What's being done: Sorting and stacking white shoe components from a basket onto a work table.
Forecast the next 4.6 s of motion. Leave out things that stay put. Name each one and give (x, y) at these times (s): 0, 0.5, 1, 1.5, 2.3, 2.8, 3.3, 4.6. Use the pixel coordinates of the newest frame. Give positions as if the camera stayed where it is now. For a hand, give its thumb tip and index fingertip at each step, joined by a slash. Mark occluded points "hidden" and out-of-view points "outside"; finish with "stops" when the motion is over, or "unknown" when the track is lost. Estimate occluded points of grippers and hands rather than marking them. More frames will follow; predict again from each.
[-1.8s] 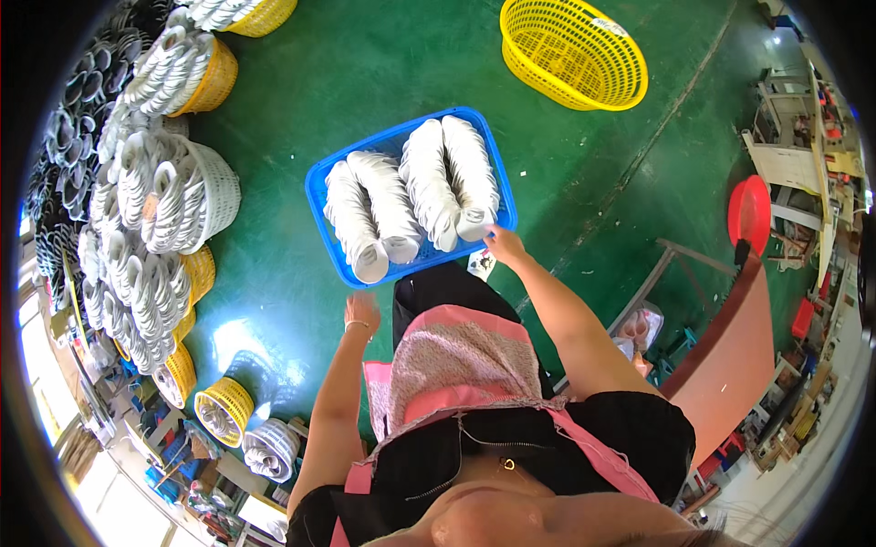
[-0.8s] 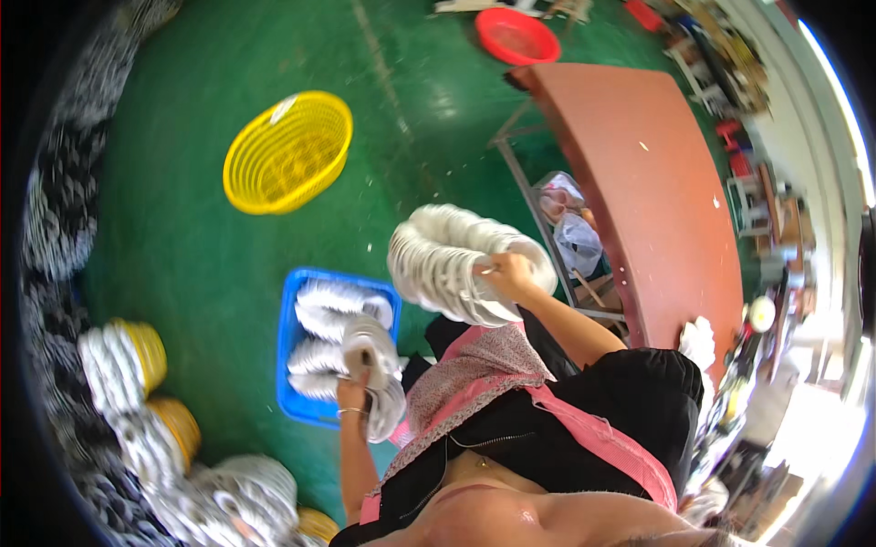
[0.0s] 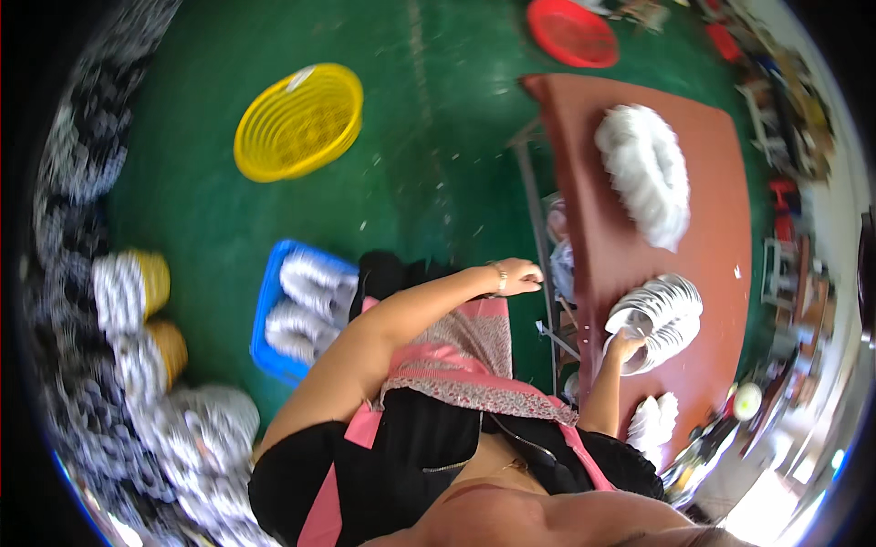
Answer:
paired stacks of white shoe uppers: (319, 284) (319, 284) (326, 283) (325, 311) (706, 211) stops
paired stacks of white shoe uppers: (301, 332) (301, 332) (301, 339) (301, 359) (460, 224) (603, 172) (574, 179) (616, 180)
left hand: (528, 287)/(526, 278) (334, 378)/(331, 377) (335, 347)/(325, 345) (315, 364)/(314, 367) (451, 250)/(428, 240) (586, 247)/(574, 224) (545, 189)/(515, 172) (408, 358)/(404, 355)
right hand: (617, 324)/(639, 329) (384, 299)/(383, 291) (354, 298)/(351, 287) (335, 312)/(345, 304) (705, 239)/(707, 240) (603, 243)/(626, 225) (619, 224)/(623, 211) (522, 236)/(523, 223)

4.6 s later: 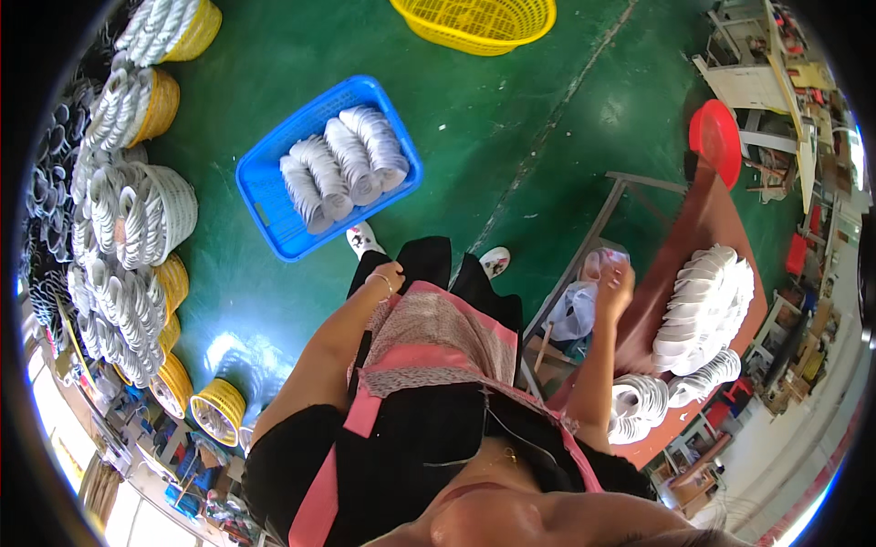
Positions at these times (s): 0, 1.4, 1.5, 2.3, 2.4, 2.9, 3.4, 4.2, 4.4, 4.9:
paired stacks of white shoe uppers: (635, 406) (635, 406) (635, 406) (635, 406) (635, 406) (635, 406) (618, 407) (580, 412) (578, 408) (585, 414)
paired stacks of white shoe uppers: (365, 150) (360, 177) (361, 181) (524, 444) (517, 470) (581, 499) (649, 432) stops
paired stacks of white shoe uppers: (313, 183) (277, 209) (273, 212) (679, 232) (725, 292) (714, 350) stops
left hand: (401, 279)/(397, 272) (292, 172)/(278, 160) (283, 173)/(270, 158) (703, 260)/(701, 230) (723, 281)/(719, 254) (680, 354)/(707, 337) (642, 409)/(650, 410) (620, 363)/(605, 349) (606, 356)/(587, 352) (618, 373)/(615, 364)
right hand: (607, 270)/(615, 261) (346, 179)/(364, 176) (341, 187)/(362, 183) (511, 490)/(501, 500) (512, 504)/(503, 513) (581, 533)/(572, 536) (628, 456)/(627, 454) (577, 437)/(572, 439) (579, 432)/(573, 436) (594, 442)/(589, 432)

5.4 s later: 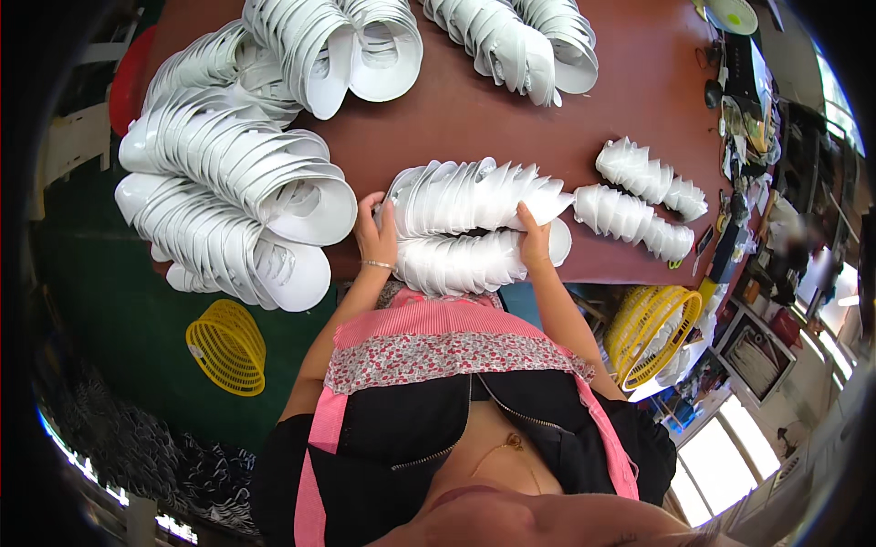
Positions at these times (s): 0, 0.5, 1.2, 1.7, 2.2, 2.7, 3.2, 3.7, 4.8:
paired stacks of white shoe uppers: (468, 226) (467, 224) (475, 226) (482, 228) stops
left hand: (389, 202)/(379, 196) (389, 183)/(385, 178) (405, 198)/(400, 187) (414, 195)/(444, 190) (426, 196)/(426, 183) (452, 179)/(473, 158) (449, 185)/(490, 182) (509, 177)/(475, 177) (512, 192)/(500, 163)
right hand: (520, 206)/(524, 192) (515, 204)/(519, 188) (510, 203)/(509, 189) (503, 210)/(500, 198) unknown

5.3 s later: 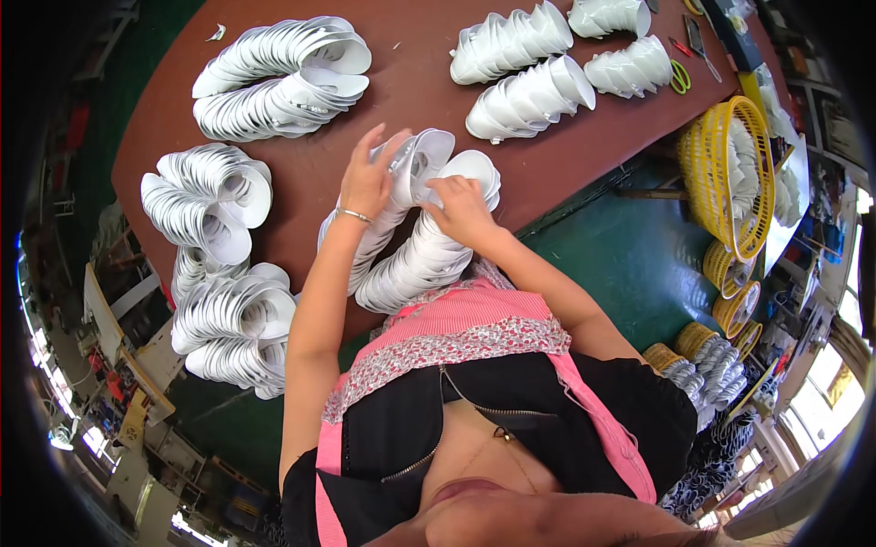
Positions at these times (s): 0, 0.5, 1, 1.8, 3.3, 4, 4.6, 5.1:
paired stacks of white shoe uppers: (404, 230) (400, 217) (392, 209) (395, 204) (384, 205) stops
left hand: (389, 169)/(404, 142) (382, 158)/(387, 135) (383, 307)/(355, 311) (400, 301)/(397, 296) (425, 268)/(410, 277) (421, 274)/(426, 262) stops
right hand: (426, 208)/(429, 186) (447, 224)/(450, 186) (447, 215)/(448, 178) (450, 207)/(456, 167) (437, 222)/(438, 178) (465, 215)/(467, 184) (475, 244)/(475, 232) (475, 255)/(472, 240)

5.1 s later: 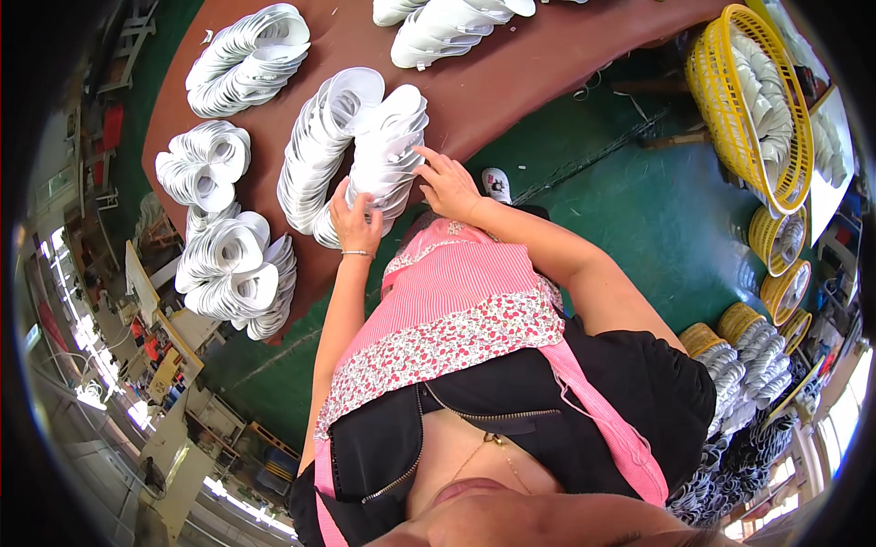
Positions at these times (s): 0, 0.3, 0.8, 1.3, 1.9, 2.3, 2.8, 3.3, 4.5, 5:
paired stacks of white shoe uppers: (348, 157) (348, 156) (353, 152) (364, 155) (355, 231) (455, 337) (491, 355) (496, 351) hidden hidden
paired stacks of white shoe uppers: (226, 267) (226, 267) (226, 267) (226, 267) (226, 267) (226, 267) (226, 267) (226, 267) (280, 227) (366, 177)
left hand: (371, 210)/(369, 200) (371, 209)/(369, 198) (374, 205)/(371, 193) (407, 277)/(395, 274) (505, 301)/(507, 301) (556, 345)/(557, 343) (633, 308)/(635, 301) (559, 358)/(562, 354) (249, 260)/(236, 252) (342, 240)/(346, 228)
right hand: (426, 188)/(418, 171) (414, 189)/(413, 160) (406, 165)/(412, 137) (386, 111)/(349, 139) (347, 254)/(329, 244) (454, 362)/(444, 359) (488, 356)/(489, 357) (442, 296)/(443, 290) (317, 219)/(300, 220) (422, 143)/(407, 145)

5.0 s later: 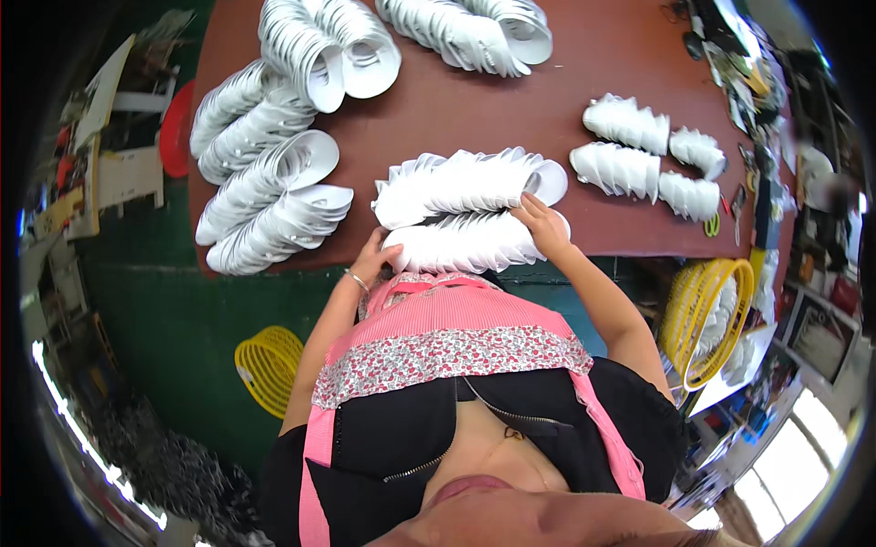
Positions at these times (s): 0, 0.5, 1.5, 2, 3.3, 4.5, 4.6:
paired stacks of white shoe uppers: (468, 209) (469, 209) (461, 209) (460, 199) (472, 245) stops
left hand: (399, 243)/(395, 228) (380, 174)/(384, 158) (397, 216)/(377, 227) (414, 237)/(391, 214) (414, 226)/(399, 213) (464, 222)/(448, 190) (475, 222)/(441, 192)
right hand: (527, 220)/(514, 211) (525, 225)/(512, 216) (534, 234)/(521, 226) (502, 200)/(506, 193) (494, 275)/(507, 249) (482, 264)/(489, 243) (481, 265)/(488, 245)

